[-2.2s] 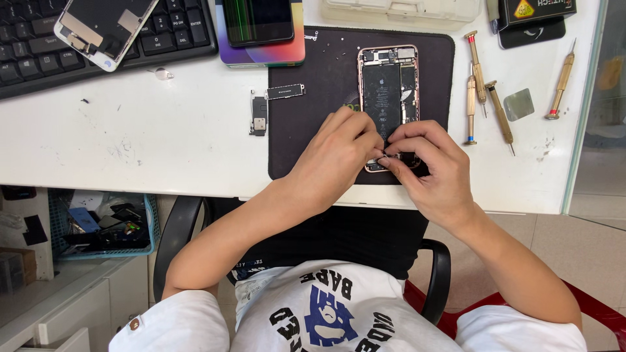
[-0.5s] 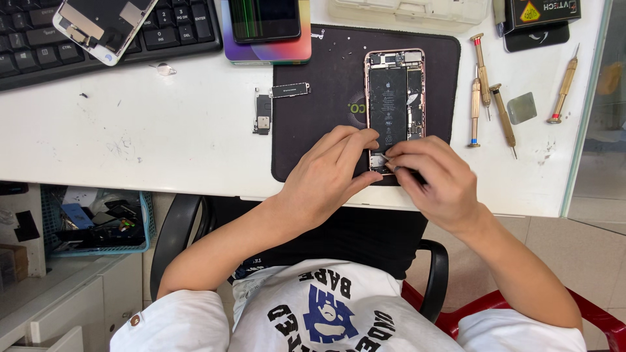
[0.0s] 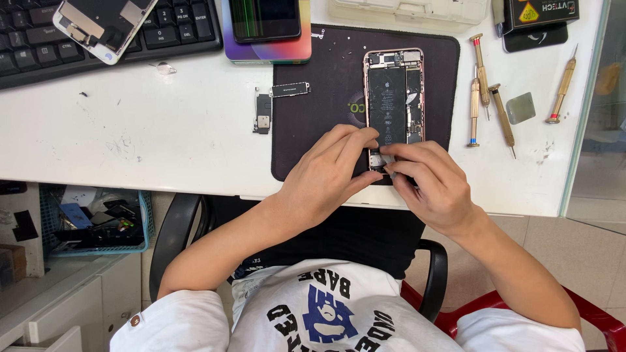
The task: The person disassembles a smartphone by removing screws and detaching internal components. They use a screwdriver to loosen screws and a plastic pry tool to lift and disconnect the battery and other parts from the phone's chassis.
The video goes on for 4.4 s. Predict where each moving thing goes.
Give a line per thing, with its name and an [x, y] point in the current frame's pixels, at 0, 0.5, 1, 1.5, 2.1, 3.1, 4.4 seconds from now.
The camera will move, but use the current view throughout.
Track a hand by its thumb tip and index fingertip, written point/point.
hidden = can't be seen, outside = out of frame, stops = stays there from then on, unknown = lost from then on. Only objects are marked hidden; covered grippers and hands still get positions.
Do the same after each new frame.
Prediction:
left hand: [379, 179]/[375, 137] [378, 180]/[375, 136] [378, 179]/[375, 135] [377, 179]/[380, 139] [364, 166]/[380, 148] [383, 157]/[379, 152] [378, 171]/[377, 155]
right hand: [391, 169]/[392, 164] [391, 174]/[392, 169] [395, 172]/[398, 165] [396, 162]/[399, 157] [392, 163]/[399, 156] [389, 163]/[398, 162] [394, 159]/[408, 153]

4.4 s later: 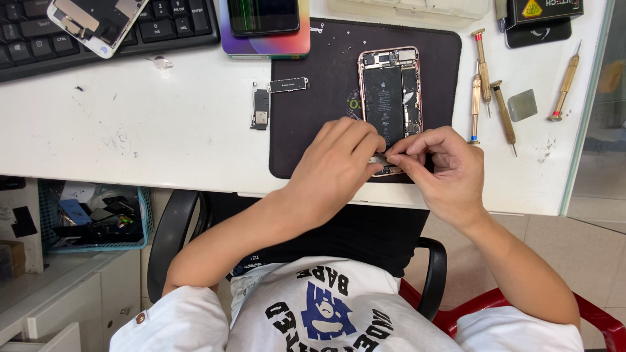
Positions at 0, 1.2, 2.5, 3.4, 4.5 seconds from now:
battery adhesive pull strip: [380, 159] [388, 166] [388, 160] [387, 172] [398, 166]
left hand: [380, 169]/[378, 153] [391, 167]/[392, 155] [389, 171]/[387, 153] [389, 181]/[393, 155] [395, 170]/[396, 163]
right hand: [397, 156]/[411, 151] [395, 168]/[411, 157] [392, 161]/[394, 151] [396, 174]/[397, 167] [385, 181]/[393, 151]

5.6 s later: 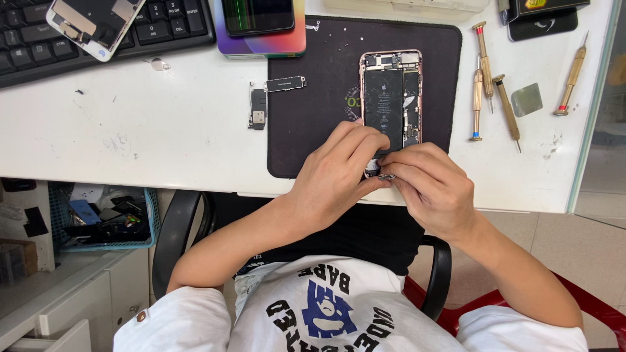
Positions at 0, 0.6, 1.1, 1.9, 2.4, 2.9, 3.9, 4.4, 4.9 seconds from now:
battery adhesive pull strip: [385, 176] [391, 176] [390, 178] [396, 170] [397, 161] [390, 169] [394, 178] [400, 184] [400, 190]
left hand: [385, 188]/[385, 147] [385, 188]/[384, 148] [385, 185]/[385, 149] [384, 166]/[384, 161] [389, 169]/[389, 157] [383, 187]/[383, 154] stops
right hand: [392, 173]/[388, 167] [394, 173]/[391, 165] [395, 174]/[389, 168] [394, 172]/[394, 160] [388, 165]/[389, 153] [396, 166]/[387, 158] [400, 175]/[391, 167] [404, 180]/[395, 176] [401, 182]/[395, 182]

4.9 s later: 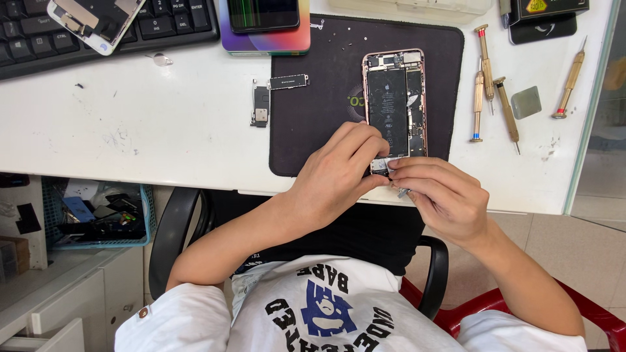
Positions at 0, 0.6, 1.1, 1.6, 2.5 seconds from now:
battery adhesive pull strip: [401, 190] [403, 193] [398, 192] [403, 166] [395, 153]
left hand: [384, 187]/[384, 155] [384, 186]/[384, 155] [384, 185]/[388, 153] [397, 164]/[398, 157] [395, 156]/[396, 146]
right hand: [402, 182]/[397, 181] [405, 183]/[400, 183] [400, 184]/[395, 183] [395, 168]/[401, 153] [389, 166]/[396, 143]

